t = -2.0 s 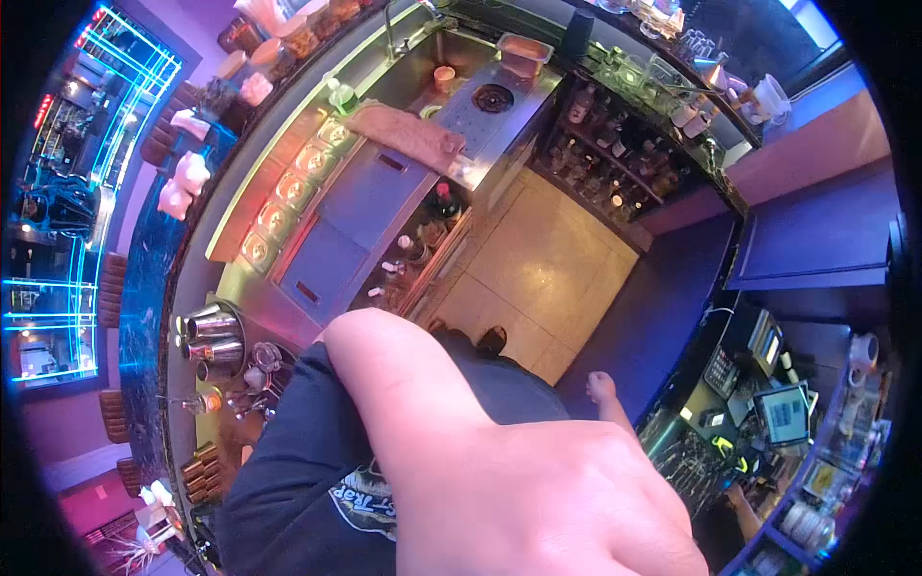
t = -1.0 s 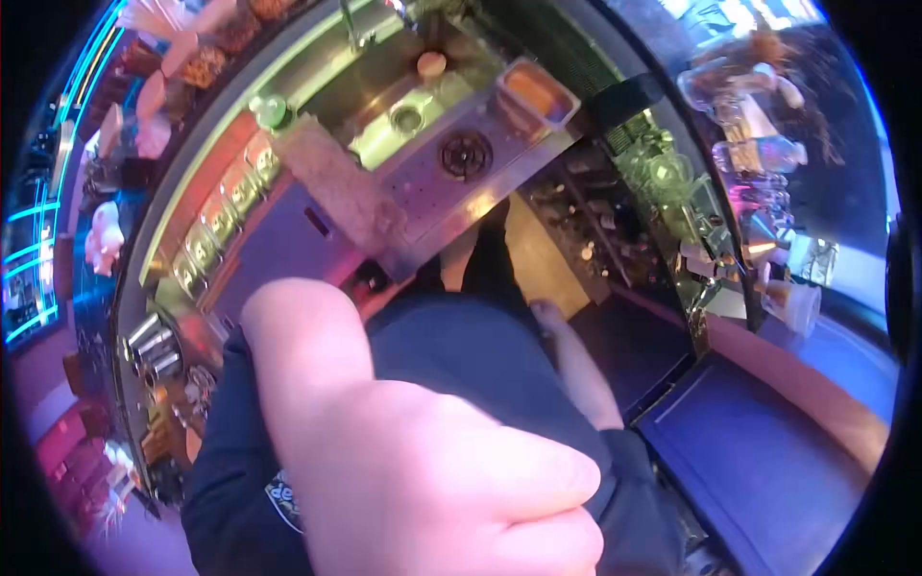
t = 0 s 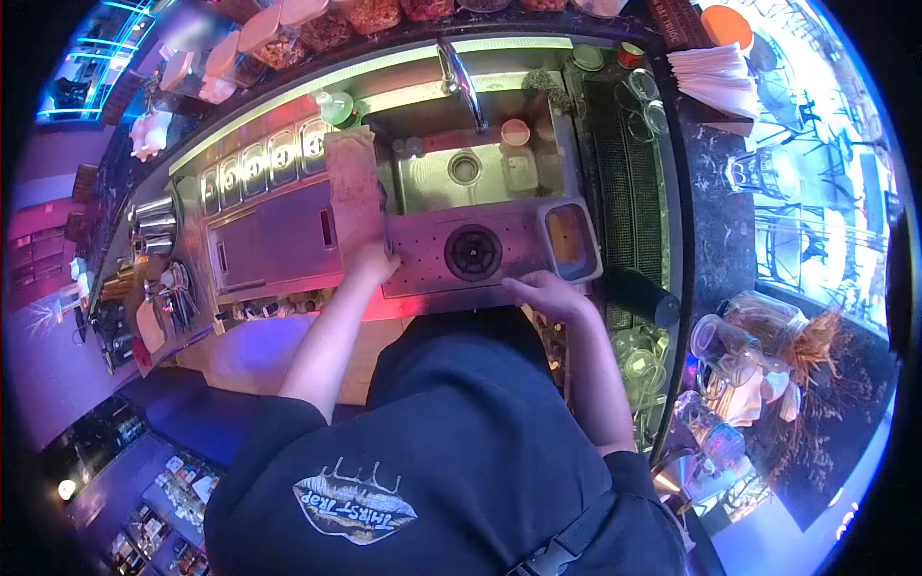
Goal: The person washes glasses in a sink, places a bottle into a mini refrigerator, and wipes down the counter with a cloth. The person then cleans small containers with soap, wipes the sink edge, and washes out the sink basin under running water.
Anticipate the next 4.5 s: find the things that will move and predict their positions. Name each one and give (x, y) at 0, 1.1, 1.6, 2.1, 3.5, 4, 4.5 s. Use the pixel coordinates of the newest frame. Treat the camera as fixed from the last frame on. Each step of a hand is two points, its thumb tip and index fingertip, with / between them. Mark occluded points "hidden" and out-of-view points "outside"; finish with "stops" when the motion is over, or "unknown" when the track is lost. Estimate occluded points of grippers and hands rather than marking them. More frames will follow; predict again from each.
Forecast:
clear plastic container: (519, 170) (506, 170) (455, 167) (439, 157) (455, 163) (475, 169) (472, 162)
left hand: (398, 256)/(379, 248) (497, 185)/(490, 191) (435, 173)/(432, 176) (435, 183)/(433, 182) (459, 145)/(437, 159) (484, 179)/(477, 176) (450, 114)/(456, 116)
right hand: (507, 287)/(524, 312) (526, 313)/(524, 327) (486, 186)/(490, 204) (439, 143)/(435, 122) (481, 159)/(471, 163) (482, 152)/(475, 159) (483, 164)/(478, 168)

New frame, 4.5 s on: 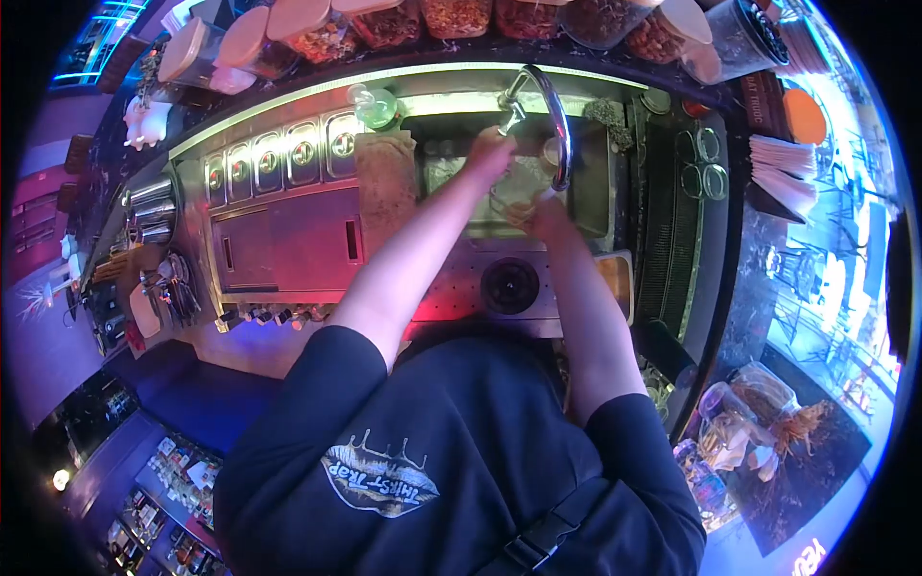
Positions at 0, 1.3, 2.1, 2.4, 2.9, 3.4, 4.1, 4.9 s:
clear plastic container: (521, 190) (480, 243) (506, 229) (501, 215) (506, 227) (490, 207) (475, 196) (495, 198)
yellow sponge: (612, 278) (610, 276) (505, 231) (502, 229) (499, 221) (496, 214) (554, 244) (613, 278)
left hand: (512, 141)/(515, 141) (456, 215)/(489, 213) (489, 204)/(525, 220) (476, 191)/(516, 205) (488, 193)/(529, 208) (471, 181)/(505, 193) (472, 189)/(485, 185) (476, 179)/(501, 175)
right hand: (531, 194)/(524, 194) (599, 297)/(596, 269) (504, 249)/(504, 250) (502, 243)/(501, 243) (499, 199)/(498, 211) (477, 234)/(494, 233) (486, 198)/(481, 218) (582, 245)/(574, 241)

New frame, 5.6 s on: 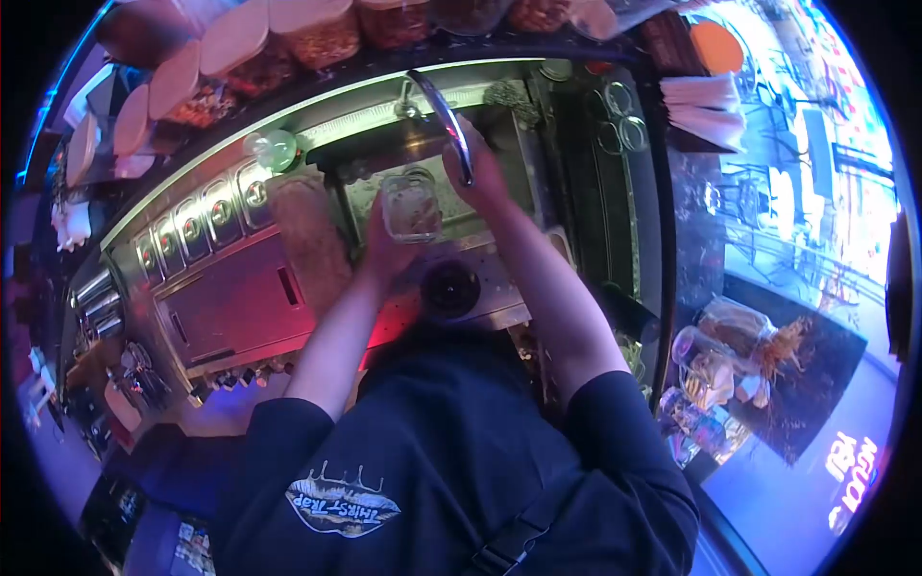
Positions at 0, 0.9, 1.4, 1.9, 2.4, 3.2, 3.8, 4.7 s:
clear plastic container: (411, 207) (421, 202) (440, 199) (397, 203) (430, 175) (421, 187) (461, 194) (424, 195)
left hand: (382, 191)/(415, 186) (396, 183)/(424, 182) (426, 182)/(451, 189) (426, 194)/(409, 197) (466, 219)/(456, 203) (441, 203)/(434, 203) (480, 189)/(469, 196) (454, 184)/(449, 191)
right hand: (452, 158)/(453, 131) (416, 191)/(411, 195) (435, 202)/(441, 193) (421, 186)/(404, 186) (451, 196)/(455, 185) (474, 193)/(456, 186) (479, 183)/(456, 185) (457, 184)/(428, 180)

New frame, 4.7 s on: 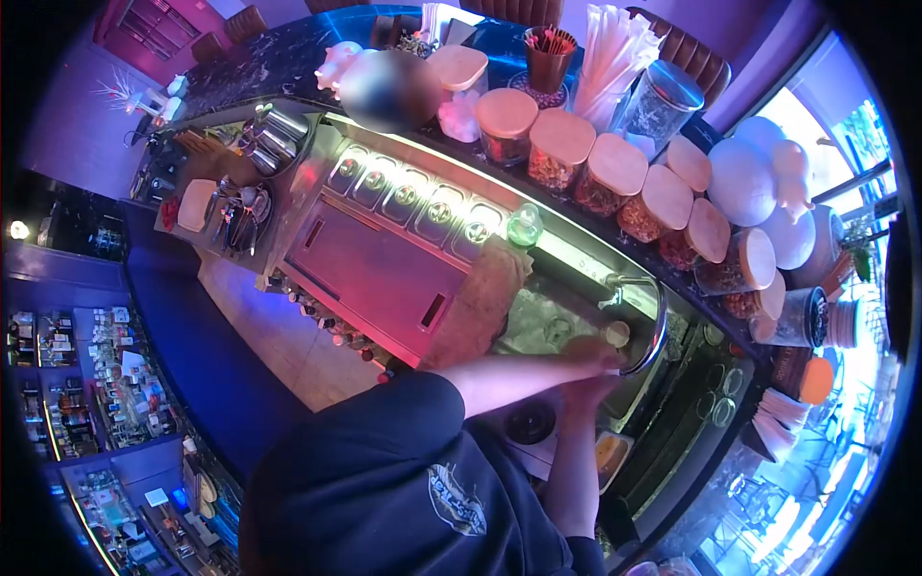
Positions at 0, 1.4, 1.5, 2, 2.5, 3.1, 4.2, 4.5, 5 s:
clear plastic container: (591, 354) (566, 345) (570, 358) (588, 372) (613, 364) (596, 375) (682, 440) stops
left hand: (613, 364)/(604, 365) (597, 339)/(573, 343) (598, 352)/(573, 352) (586, 382)/(588, 377) (623, 319)/(625, 316) (575, 393)/(574, 397) (535, 368)/(518, 369) (552, 423)/(525, 420) (489, 461)/(499, 443)
right hand: (616, 366)/(603, 349) (589, 368)/(590, 358) (599, 373)/(585, 359) (621, 381)/(603, 370) (617, 372)/(647, 374) (602, 391)/(619, 379) (674, 443)/(696, 438) (630, 454)/(635, 469) (539, 442)/(543, 426)

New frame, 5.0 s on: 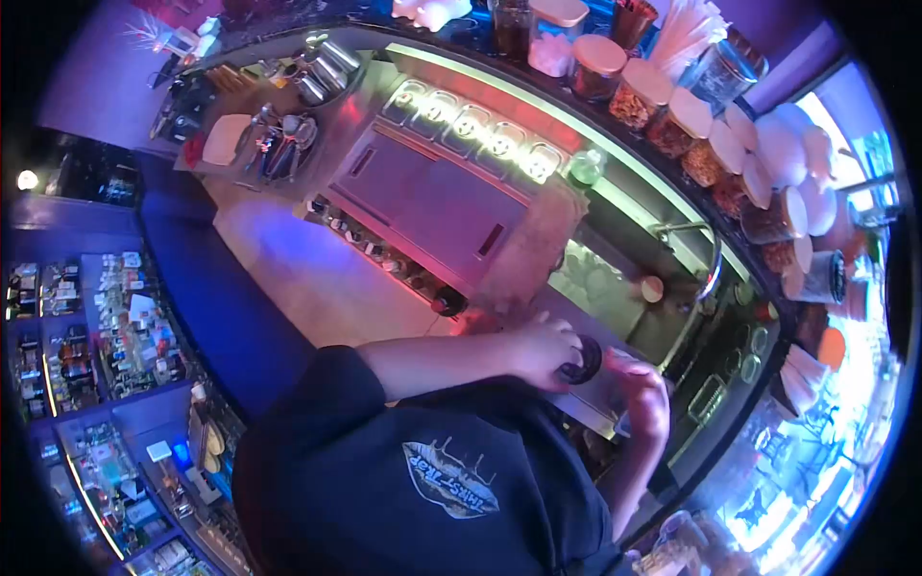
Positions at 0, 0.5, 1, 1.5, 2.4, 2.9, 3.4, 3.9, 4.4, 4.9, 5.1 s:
clear drinking glass: (743, 366) (743, 366) (745, 366) (725, 368) (646, 341) (587, 359) (520, 355) (309, 347) (217, 348) (207, 402) (216, 407)
clear drinking glass: (753, 338) (753, 338) (753, 338) (753, 338) (753, 338) (750, 343) (708, 376) (440, 320) (237, 246) (177, 265) (169, 267)
left hand: (566, 380)/(573, 363) (579, 323)/(579, 327) (595, 349)/(601, 342) (655, 366)/(653, 367) (639, 372)/(646, 343) (585, 392)/(593, 354) (516, 393)/(526, 364) (317, 376)/(317, 350) (223, 353)/(219, 345) (203, 391)/(205, 403) (210, 395)/(214, 409)
right hand: (609, 364)/(612, 349) (608, 378)/(621, 363) (740, 355)/(734, 370) (715, 360)/(733, 373) (741, 346)/(750, 356) (748, 333)/(751, 346) (693, 392)/(689, 365) (404, 351)/(426, 301) (235, 271)/(233, 245) (180, 273)/(172, 268) (172, 276)/(167, 271)

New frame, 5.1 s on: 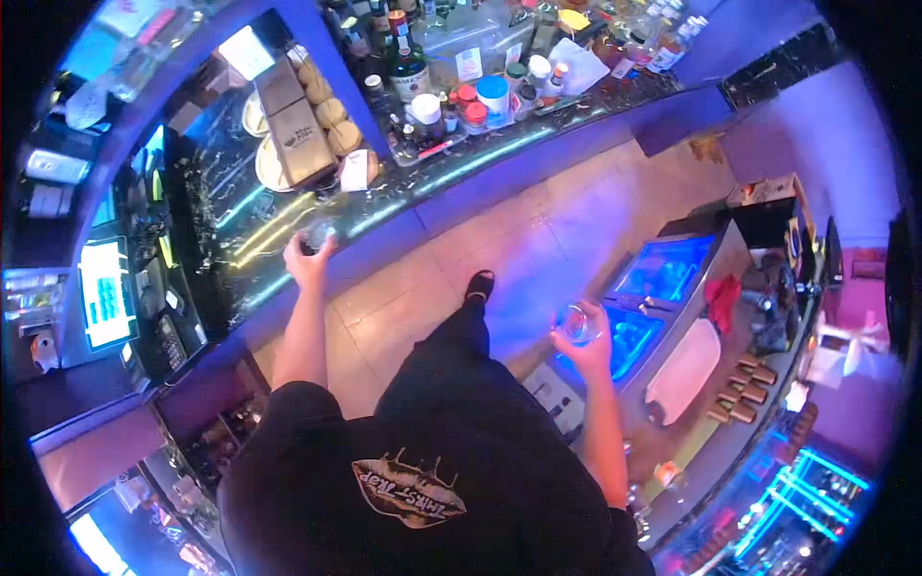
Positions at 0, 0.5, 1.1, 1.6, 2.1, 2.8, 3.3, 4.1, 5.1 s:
clear drinking glass: (581, 323) (610, 264) (665, 240) (661, 252) (617, 281) (605, 327) (604, 326) (591, 322) (583, 322)
dark cabinet door: (473, 194) (473, 194) (473, 194) (477, 238) (464, 275) stops
dark cabinet door: (579, 147) (579, 147) (579, 147) (579, 147) (543, 155) (624, 197) (632, 195) stops
left hand: (334, 242)/(311, 235) (427, 255)/(409, 247) (543, 185)/(524, 157) (558, 257)/(541, 249) (550, 163)/(532, 160) (656, 222)/(639, 215) (501, 223)/(485, 229) (492, 184)/(474, 184) (495, 164)/(491, 159)
right hand: (555, 339)/(580, 308) (590, 279)/(611, 255) (653, 252)/(663, 234) (655, 265)/(662, 245) (603, 289)/(619, 274) (591, 330)/(611, 318) (591, 329)/(609, 318) (580, 326)/(597, 314) (571, 328)/(589, 311)

